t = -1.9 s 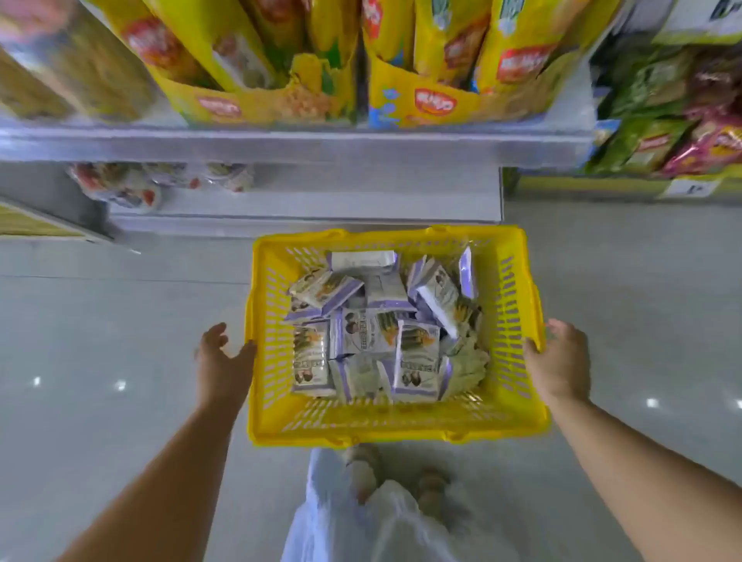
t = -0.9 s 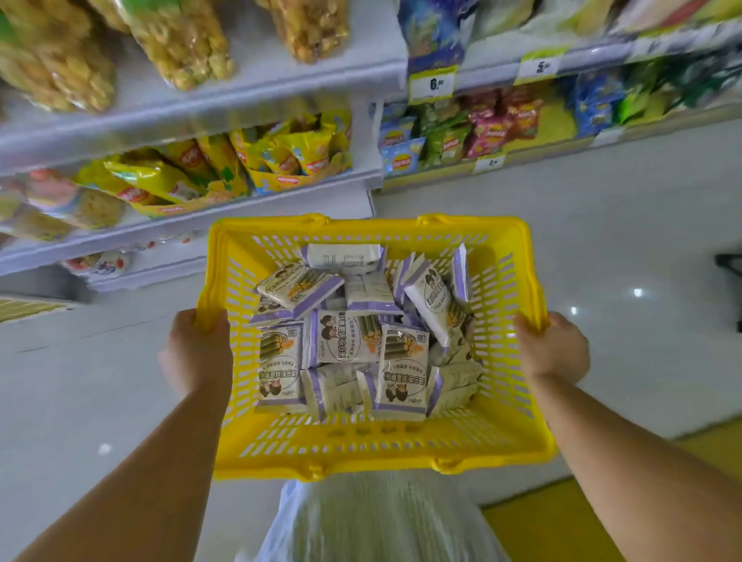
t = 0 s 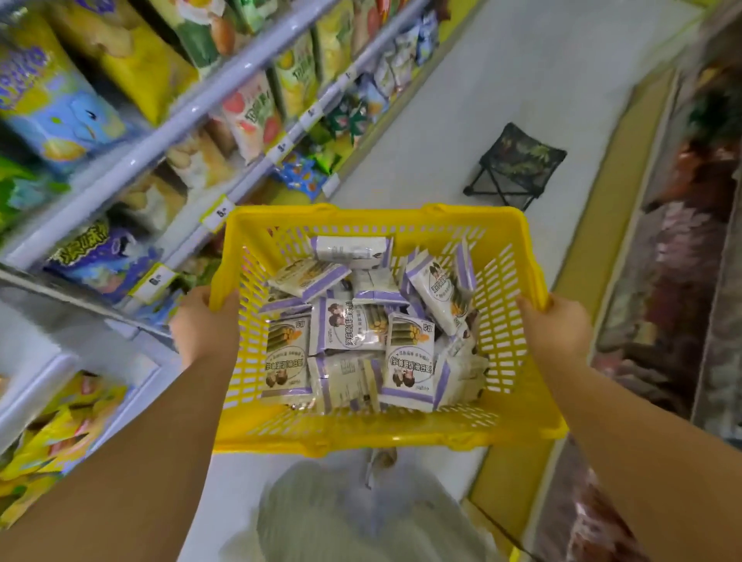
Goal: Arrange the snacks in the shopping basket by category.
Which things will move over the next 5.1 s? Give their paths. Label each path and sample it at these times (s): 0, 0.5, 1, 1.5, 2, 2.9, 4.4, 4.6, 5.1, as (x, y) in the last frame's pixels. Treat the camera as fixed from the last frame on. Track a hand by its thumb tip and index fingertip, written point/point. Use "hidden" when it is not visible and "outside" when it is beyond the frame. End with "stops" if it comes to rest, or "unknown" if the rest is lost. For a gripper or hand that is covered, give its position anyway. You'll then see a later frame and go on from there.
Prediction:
yellow shopping basket: (383, 328) (452, 208) (534, 110) (593, 32) outside outside (582, 105) stops
white and purple snack packet: (351, 326) (428, 196) (512, 96) (573, 21) outside outside (572, 101) stops
white and purple snack packet: (409, 362) (466, 242) (537, 142) (595, 59) (642, 1) outside (582, 116) stops
white and purple snack packet: (437, 292) (504, 188) (584, 98) (640, 21) outside outside (606, 103) (606, 104) (612, 93)
white and purple snack packet: (377, 286) (459, 170) (544, 75) outside outside outside (592, 91) (592, 91) (602, 76)
white and purple snack packet: (463, 378) (507, 272) (569, 175) (622, 91) (663, 31) (681, 6) (590, 135) stops
left hand: (230, 289)/(220, 302) (345, 132)/(329, 145) (451, 30)/(435, 41) outside outside outside (557, 67)/(548, 69) (555, 71)/(547, 69) (591, 64)/(590, 67)
right hand: (521, 295)/(532, 315) (580, 207)/(588, 228) (651, 118)/(657, 140) (704, 32)/(706, 53) outside outside (630, 121)/(631, 130) (628, 122)/(631, 130) (620, 94)/(621, 97)

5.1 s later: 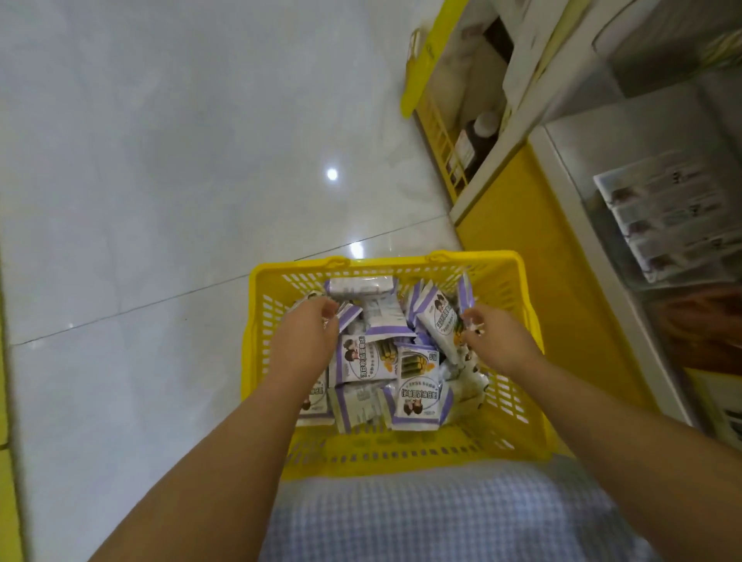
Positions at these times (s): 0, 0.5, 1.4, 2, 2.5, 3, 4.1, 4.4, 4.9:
white and purple snack packet: (417, 386) (417, 386) (417, 386) (417, 386) (417, 386) (417, 386) (416, 404) (396, 384) (382, 333)
white and purple snack packet: (439, 321) (437, 315) (472, 335) (404, 290) (407, 285) (382, 290) (382, 290) (382, 290) hidden
white and purple snack packet: (385, 316) (404, 320) (401, 337) (355, 305) (351, 304) (340, 291) (312, 310) stops
left hand: (332, 313)/(334, 303) (405, 300)/(406, 288) (384, 338)/(390, 309) (340, 297)/(353, 266) (341, 302)/(355, 289) (313, 310)/(325, 292) (373, 369)/(368, 319) (366, 361)/(374, 316) (368, 355)/(377, 345)
right hand: (464, 329)/(463, 313) (421, 338)/(443, 284) (465, 343)/(482, 341) (411, 315)/(417, 296) (420, 301)/(401, 287) (399, 298)/(378, 284) (425, 388)/(406, 360) (408, 360)/(402, 344) (414, 293)/(402, 275)

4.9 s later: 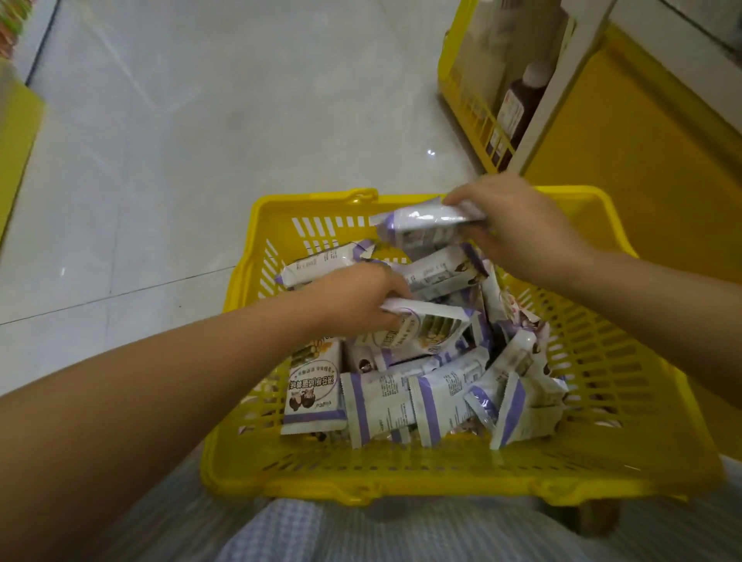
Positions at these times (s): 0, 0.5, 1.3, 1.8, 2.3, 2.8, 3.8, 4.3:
white and purple snack packet: (414, 328) (399, 224) (378, 212) stops
white and purple snack packet: (427, 226) (457, 256) (457, 256) (457, 256) (457, 256) (457, 256) (457, 256) (447, 267)
white and purple snack packet: (529, 409) (529, 409) (495, 373) (342, 253) (330, 252) (293, 240) stops
white and purple snack packet: (501, 377) (501, 377) (477, 355) (329, 291) (273, 241) (284, 260) stops
white and purple snack packet: hidden hidden hidden hidden hidden hidden (469, 316) (338, 416)
left hand: (399, 318)/(412, 308) (370, 225)/(379, 189) (376, 259)/(390, 239) (339, 206)/(346, 170) (354, 297)/(360, 231) (396, 305)/(409, 267) (375, 265)/(391, 254) (355, 328)/(367, 305)
right hand: (465, 225)/(448, 199) (501, 271)/(495, 274) (517, 396)/(502, 361) (337, 241)/(340, 228) (469, 344)/(463, 344) (487, 342)/(483, 273) (462, 263)/(458, 269) (480, 261)/(484, 260)

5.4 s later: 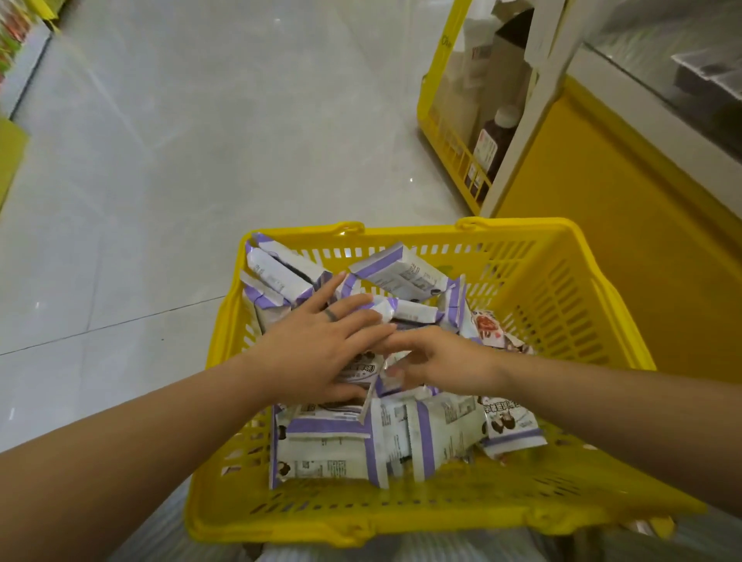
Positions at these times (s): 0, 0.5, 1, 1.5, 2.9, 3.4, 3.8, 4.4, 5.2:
white and purple snack packet: (456, 307) (457, 317) (458, 313) (472, 285) (485, 327) (485, 327) (485, 327) (485, 327) hidden
white and purple snack packet: (446, 431) (446, 431) (446, 431) (446, 431) (452, 442) (453, 432) (455, 290) (408, 275) (410, 276)
white and purple snack packet: (508, 419) (508, 419) (508, 419) (508, 419) (512, 440) (526, 439) (541, 328) (486, 288) (489, 332)
white and purple snack packet: hidden hidden hidden hidden hidden hidden hidden (491, 404) (506, 408)
left hand: (371, 393)/(388, 325) (361, 390)/(371, 342) (362, 387)/(365, 347) (393, 348)/(418, 319) (408, 394)/(429, 341) (408, 396)/(428, 342) (393, 368)/(389, 348) (418, 349)/(428, 311) (402, 335)/(418, 313)
right hand: (391, 376)/(360, 353) (479, 399)/(480, 355) (444, 344)/(462, 312) (478, 291)/(476, 268) (491, 457)/(456, 403) (510, 420)/(474, 400) (506, 314)/(499, 291) (508, 271)/(519, 267) (507, 369)/(509, 370)

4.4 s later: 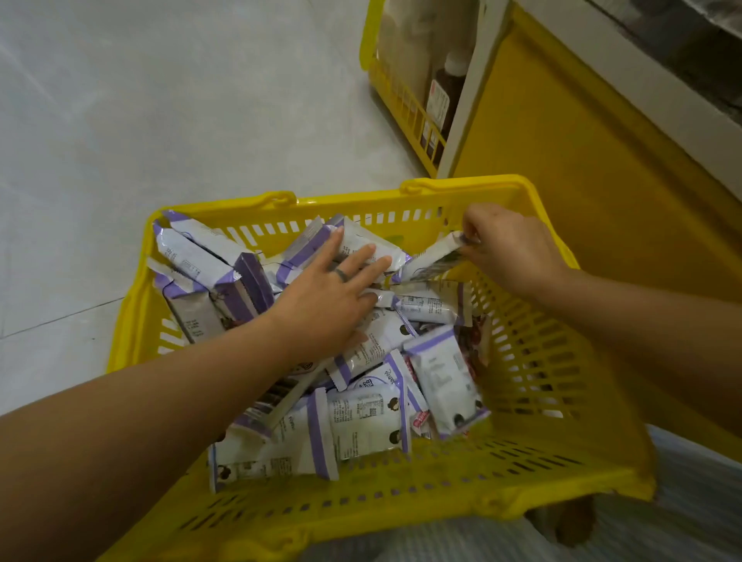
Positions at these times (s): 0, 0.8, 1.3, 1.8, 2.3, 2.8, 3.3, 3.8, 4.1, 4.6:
white and purple snack packet: (354, 249) (356, 250) (356, 248) (353, 252) (353, 252) (333, 245) (330, 246) (339, 254) stops
white and purple snack packet: (431, 258) (433, 308) (433, 308) (433, 308) (452, 314) (430, 303) stops
white and purple snack packet: (446, 380) (460, 385) (457, 264) (445, 285) (448, 283) (467, 273) (462, 276) (458, 287) (452, 291) (454, 292)
bunch of pink jelly pouches: (455, 370) (455, 370) (455, 370) (455, 370) (455, 370) (455, 370) (448, 368) (438, 390) stops
left hand: (368, 329)/(378, 287) (349, 316)/(367, 290) (346, 316)/(369, 288) (397, 336)/(420, 314) (421, 327)/(456, 318) (410, 286)/(437, 268) (407, 290)/(435, 273) (407, 303)/(430, 283) (399, 313)/(430, 292) (393, 318)/(418, 299)
right hand: (460, 238)/(471, 233) (461, 343)/(463, 344) (472, 229)/(481, 233) (465, 295)/(468, 291) (475, 309)/(471, 298) (469, 374)/(442, 323) (455, 374)/(430, 314) (459, 410)/(436, 370) (447, 411)/(438, 379) (452, 385)/(466, 392)

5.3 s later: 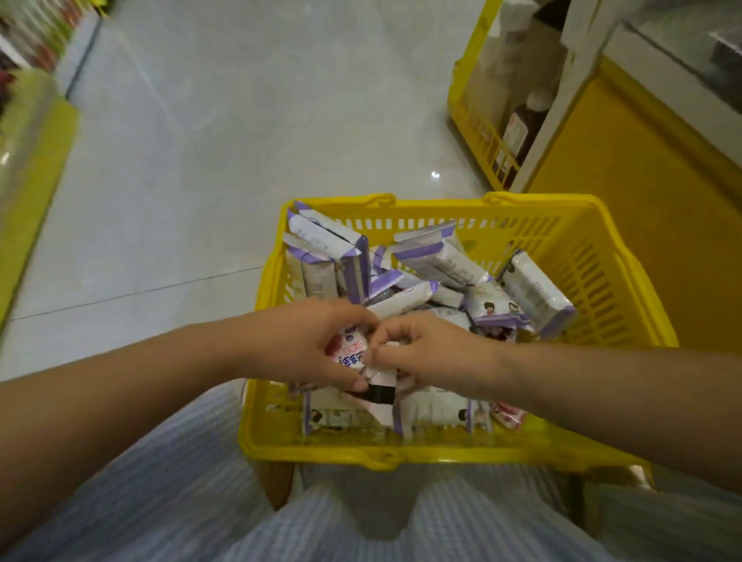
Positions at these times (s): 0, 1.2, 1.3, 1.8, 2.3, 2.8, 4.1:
bunch of pink jelly pouches: (362, 369) (336, 415) stops
bunch of pink jelly pouches: (507, 414) (507, 414) (507, 414) (502, 400) (504, 401) (502, 390) (495, 392)
left hand: (371, 383)/(392, 325) (375, 356)/(382, 351) (410, 360)/(425, 351) (415, 372)/(429, 353) (428, 366)/(443, 346) (424, 367)/(435, 350) (426, 368)/(435, 350)
right hand: (360, 355)/(367, 362) (428, 382)/(407, 388) (477, 372)/(475, 380) (480, 366)/(475, 340) (478, 378)/(483, 363) (489, 400)/(501, 357) (477, 412)/(467, 371)

